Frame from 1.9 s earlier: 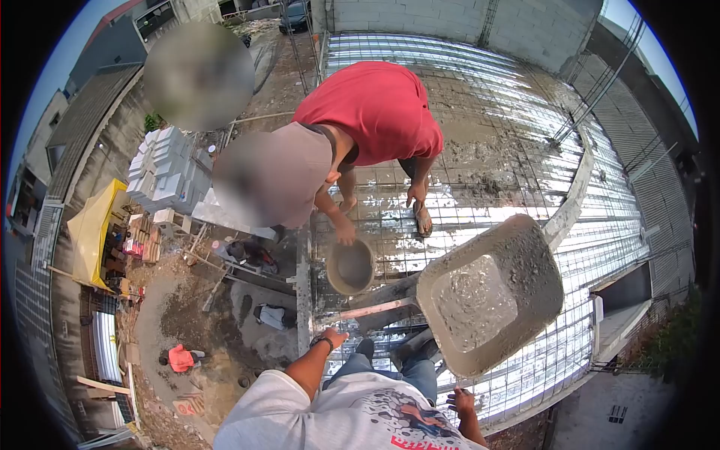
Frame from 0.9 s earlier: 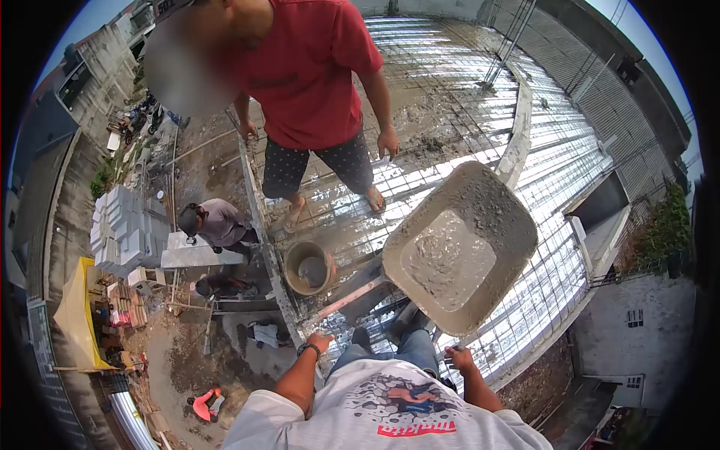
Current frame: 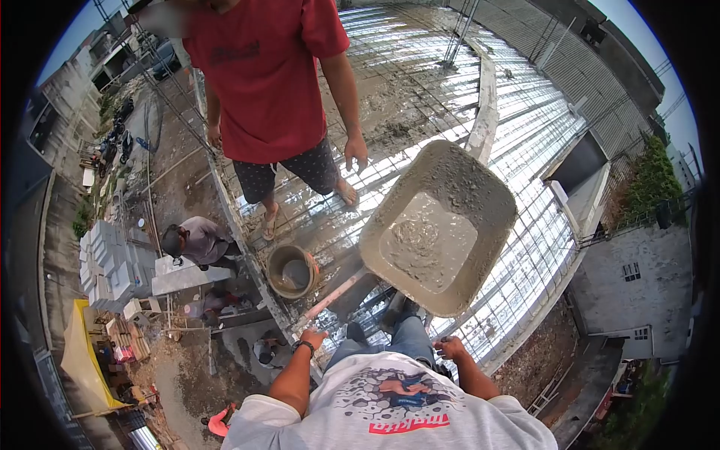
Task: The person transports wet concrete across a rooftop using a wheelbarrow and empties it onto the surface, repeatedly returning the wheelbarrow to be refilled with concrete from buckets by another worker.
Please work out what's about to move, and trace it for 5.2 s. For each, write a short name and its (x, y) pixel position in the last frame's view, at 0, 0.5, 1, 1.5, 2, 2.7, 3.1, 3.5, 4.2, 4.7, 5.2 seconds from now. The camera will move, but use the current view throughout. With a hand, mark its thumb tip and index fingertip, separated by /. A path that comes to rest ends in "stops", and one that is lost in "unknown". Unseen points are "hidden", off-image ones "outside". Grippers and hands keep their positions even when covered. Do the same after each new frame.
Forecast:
concrete-coated wheelbarrow: (435, 231) (435, 231) (435, 231) (435, 231) (442, 237) (439, 237) (448, 238) (462, 235) (467, 207) (444, 206) (444, 206)
left hand: (327, 333)/(315, 330) (326, 337)/(316, 333) (326, 341)/(316, 335) (326, 326)/(314, 317) (371, 342)/(364, 331) (419, 371)/(412, 352) (420, 378)/(412, 360) (463, 354)/(448, 344) (526, 211)/(518, 214) (513, 181)/(510, 187) (469, 94)/(464, 99)
right hand: (434, 344)/(436, 346) (435, 342)/(438, 343) (434, 348)/(436, 349) (437, 357)/(437, 362) (430, 363)/(431, 368) (463, 434)/(460, 438) (491, 410)/(488, 414) (533, 372)/(531, 376) (583, 263)/(583, 267) (568, 142)/(567, 146) (526, 112)/(527, 116)

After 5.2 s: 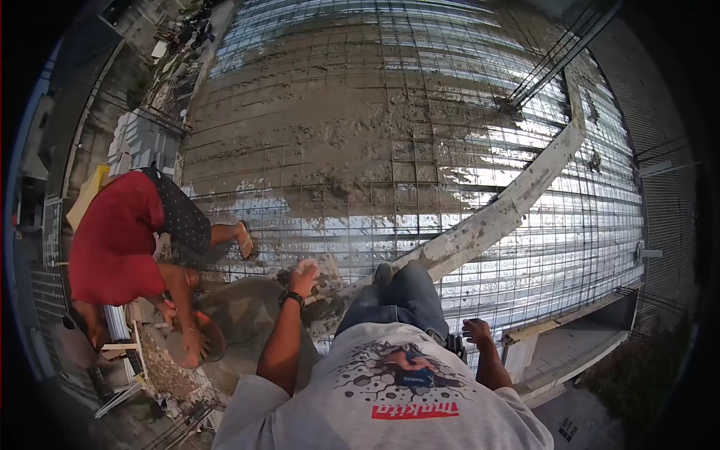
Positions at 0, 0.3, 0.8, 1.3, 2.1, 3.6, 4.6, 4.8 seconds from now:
left hand: (315, 266)/(313, 262) (313, 248)/(311, 246) (308, 205)/(307, 206) (329, 240)/(326, 241) (328, 209)/(328, 214) (314, 194)/(312, 195) (288, 194)/(287, 195) (281, 229)/(283, 229)
right hand: (465, 321)/(465, 323) (468, 211)/(469, 214) (477, 182)/(478, 188) (457, 129)/(457, 135) (470, 146)/(470, 151) (474, 182)/(475, 188) (455, 208)/(458, 213) (443, 214)/(447, 218)

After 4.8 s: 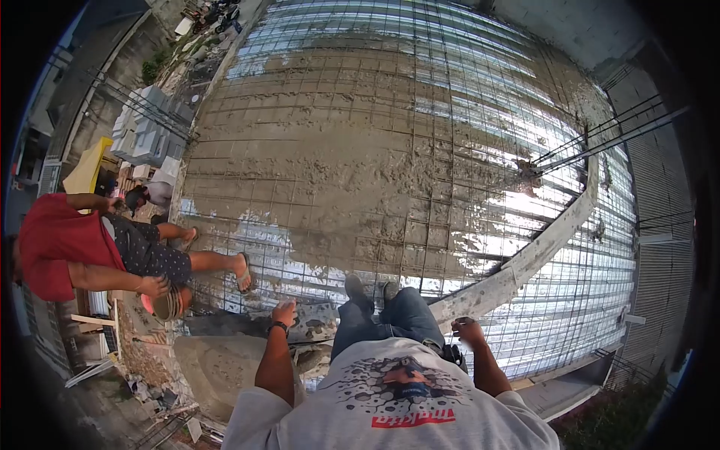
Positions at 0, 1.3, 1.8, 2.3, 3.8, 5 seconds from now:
left hand: (293, 305)/(293, 302) (358, 448)/(353, 445) outside outside outside outside
right hand: (454, 322)/(456, 323) (421, 354)/(423, 354) outside (315, 441)/(319, 436) outside (174, 432)/(177, 432)

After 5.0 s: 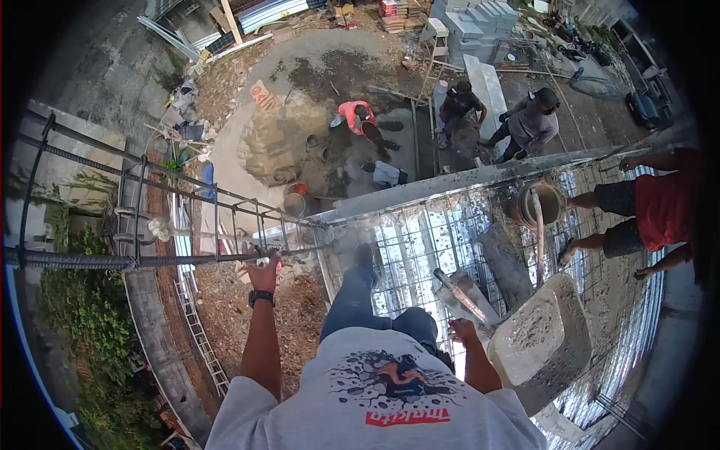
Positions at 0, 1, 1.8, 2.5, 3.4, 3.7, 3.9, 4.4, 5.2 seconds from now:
left hand: (278, 255)/(252, 246) (291, 258)/(273, 261) (303, 257)/(306, 266) (305, 252)/(309, 262) (316, 245)/(303, 242) stops
right hand: (451, 321)/(451, 324) (453, 257)/(455, 259) (432, 263)/(437, 263) (431, 268)/(435, 268) (429, 264)/(433, 264) stops

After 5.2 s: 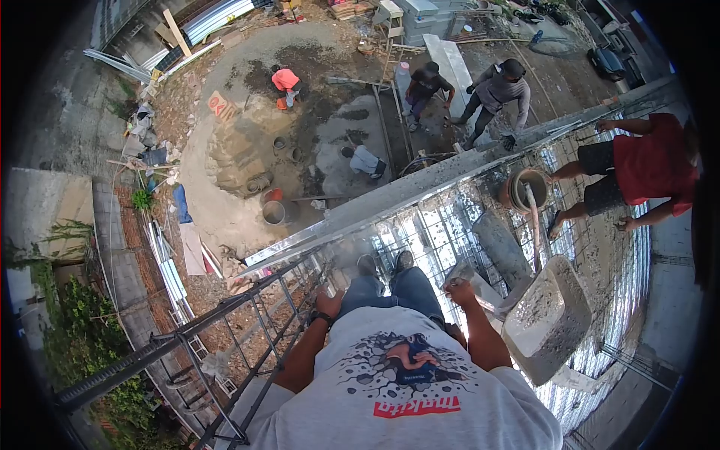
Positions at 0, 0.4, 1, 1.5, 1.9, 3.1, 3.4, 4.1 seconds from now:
left hand: (343, 290)/(328, 284) (346, 291)/(334, 280) (345, 289)/(334, 281) (364, 277)/(353, 275) (404, 267)/(393, 266) (332, 240)/(317, 237) (310, 277)/(303, 271) (326, 266)/(309, 262)
right hand: (445, 287)/(446, 285) (444, 290)/(447, 287) (452, 286)/(454, 283) (471, 329)/(471, 329) (480, 339)/(478, 338) (474, 311)/(473, 308) (462, 312)/(462, 310) (463, 293)/(463, 291)

